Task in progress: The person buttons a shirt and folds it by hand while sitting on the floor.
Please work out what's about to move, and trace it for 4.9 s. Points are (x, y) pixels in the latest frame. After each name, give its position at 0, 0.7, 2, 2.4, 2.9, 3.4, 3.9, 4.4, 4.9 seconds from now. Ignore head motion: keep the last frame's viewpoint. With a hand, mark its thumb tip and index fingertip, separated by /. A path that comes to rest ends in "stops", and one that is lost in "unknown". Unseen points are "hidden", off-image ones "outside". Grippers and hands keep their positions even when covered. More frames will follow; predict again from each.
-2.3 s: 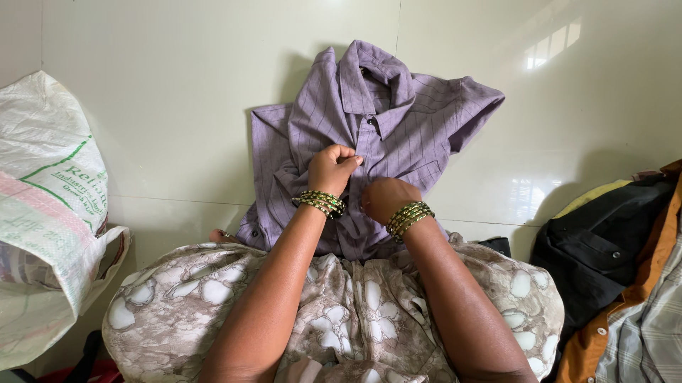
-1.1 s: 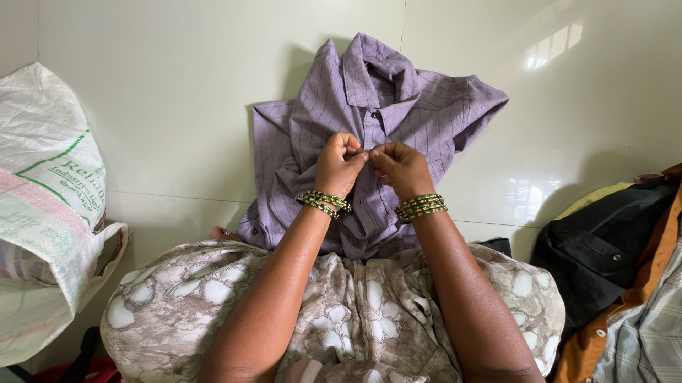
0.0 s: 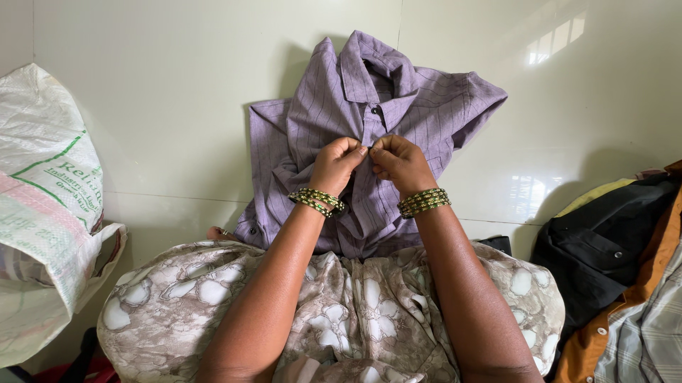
left hand: (364, 148)/(364, 154) (361, 143)/(362, 151) (367, 146)/(364, 147) (369, 145)/(365, 144) (366, 144)/(362, 143) stops

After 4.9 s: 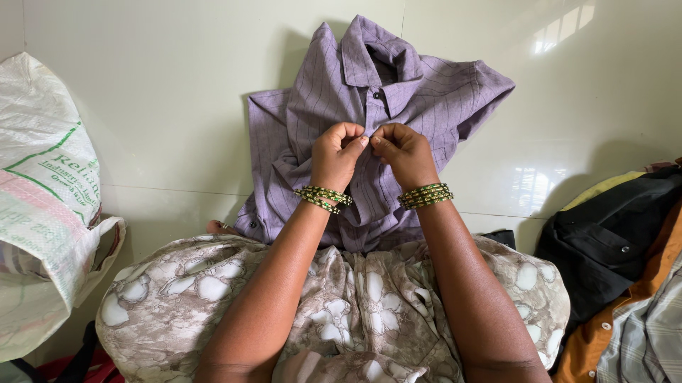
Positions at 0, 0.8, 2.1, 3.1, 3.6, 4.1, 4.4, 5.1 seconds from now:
purple striped shirt: (369, 129) (368, 129) (356, 119) (334, 111) (368, 92) (383, 93) stops
left hand: (364, 138)/(362, 133) (362, 138)/(362, 134) (325, 153)/(316, 118) (272, 125)/(242, 107) (287, 128)/(288, 122) (325, 180)/(333, 175) (330, 154)/(332, 147) (343, 183)/(365, 120)
right hand: (374, 139)/(375, 139) (376, 137)/(374, 139) (359, 233)/(346, 213) (405, 158)/(407, 139) (413, 171)/(421, 134) (353, 222)/(348, 193) (347, 202)/(342, 159) (403, 157)/(387, 149)

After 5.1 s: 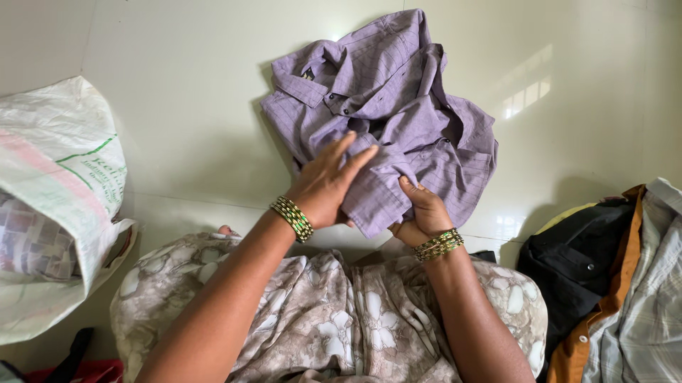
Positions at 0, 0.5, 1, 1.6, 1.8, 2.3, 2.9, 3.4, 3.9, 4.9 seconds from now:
purple striped shirt: (389, 122) (383, 123) (383, 127) (385, 124) (384, 126) (386, 128) (386, 123) (388, 122) (387, 120) (360, 168)
left hand: (347, 202)/(371, 145) (360, 152)/(353, 159) (359, 162)/(356, 147) (384, 176)/(373, 155) (383, 178)/(378, 171) (369, 172)/(364, 171) (366, 168)/(365, 166) (367, 172)/(364, 163) (350, 157)/(349, 151) (349, 250)/(338, 236)
right hand: (404, 181)/(389, 174) (388, 182)/(398, 155) (401, 173)/(387, 163) (406, 176)/(393, 166) (408, 183)/(392, 172) (405, 180)/(414, 169) (363, 184)/(378, 173) (381, 179)/(382, 174) (430, 166)/(437, 156) (360, 244)/(354, 230)

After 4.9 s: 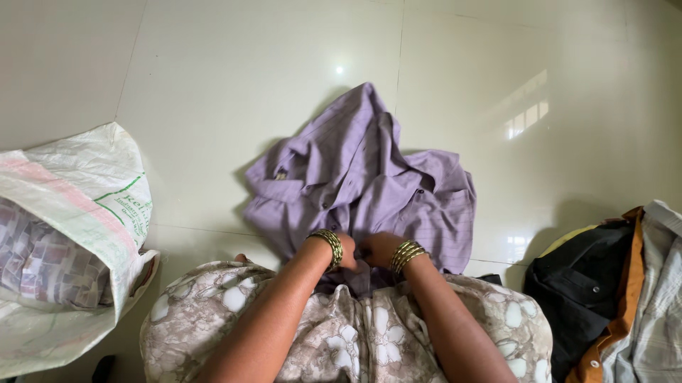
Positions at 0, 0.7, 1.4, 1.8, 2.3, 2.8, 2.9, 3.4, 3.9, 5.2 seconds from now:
purple striped shirt: (364, 186) (360, 197) (357, 207) (340, 188) (363, 198) (364, 230) (368, 229) (371, 206) (369, 188) (356, 178)
left hand: (356, 265)/(345, 252) (351, 152)/(334, 124) (352, 160)/(349, 155) (258, 90)/(254, 79) (358, 212)/(359, 207) (370, 359)/(382, 365) (358, 351)/(372, 357) (255, 166)/(261, 164) (353, 164)/(352, 145) (374, 192)/(373, 188)
right hand: (367, 259)/(361, 246) (380, 211)/(377, 206) (388, 193)/(404, 164) (438, 186)/(438, 180) (441, 201)/(440, 183) (371, 207)/(362, 211) (380, 203)/(376, 201) (493, 184)/(499, 181) (446, 185)/(431, 175) (390, 196)/(392, 187)

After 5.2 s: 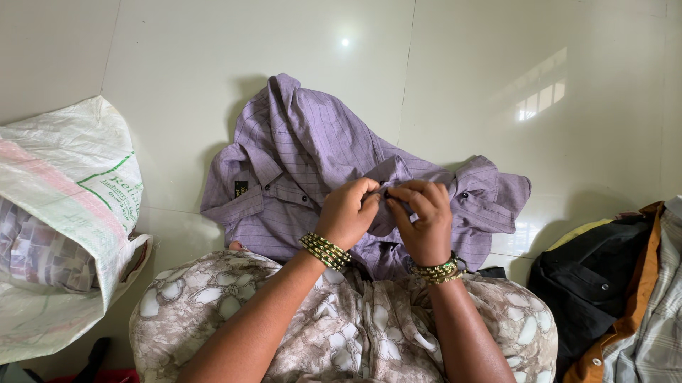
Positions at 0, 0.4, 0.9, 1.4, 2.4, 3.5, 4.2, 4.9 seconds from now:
left hand: (375, 195)/(375, 189) (381, 196)/(382, 194) (379, 197)/(376, 190) (378, 202)/(378, 191) (380, 205)/(374, 198) (384, 201)/(378, 192) (389, 202)/(381, 196) (380, 193)/(382, 191)
right hand: (393, 200)/(395, 190) (394, 201)/(395, 194) (390, 201)/(392, 194) (386, 209)/(392, 204) (388, 208)/(395, 205) (392, 204)/(395, 201) (397, 202)/(399, 201) (393, 203)/(390, 199)

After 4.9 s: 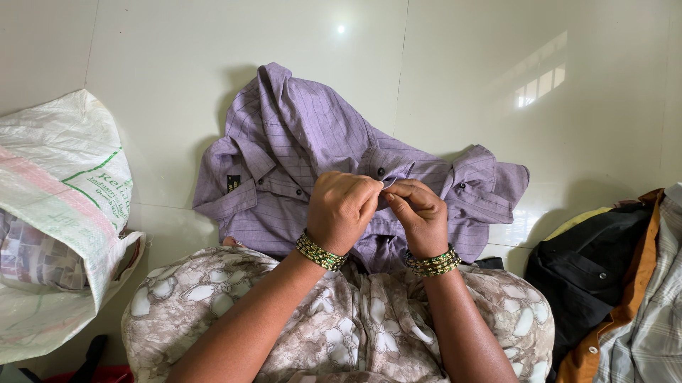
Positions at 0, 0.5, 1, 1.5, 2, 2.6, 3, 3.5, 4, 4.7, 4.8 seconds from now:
purple striped shirt: (351, 167) (344, 167) (351, 180) (354, 171) (357, 167) (357, 162) (369, 164) (383, 172) (392, 172) (413, 175) (416, 175)
left hand: (376, 187)/(377, 185) (388, 191)/(385, 189) (293, 159)/(284, 156) (284, 184)/(279, 186) (300, 168)/(296, 181) (291, 159)/(294, 162) (289, 161)/(286, 158) (302, 168)/(299, 166) (314, 172)/(308, 172) (357, 176)/(359, 183) (358, 174)/(360, 179)
right hand: (389, 197)/(386, 192) (381, 198)/(391, 182) (506, 171)/(511, 168) (424, 187)/(436, 172) (359, 222)/(349, 201) (361, 207)/(357, 191) (405, 193)/(408, 195) (397, 187)/(396, 183) (378, 225)/(381, 212) (369, 189)/(368, 181) (371, 186)/(370, 178)

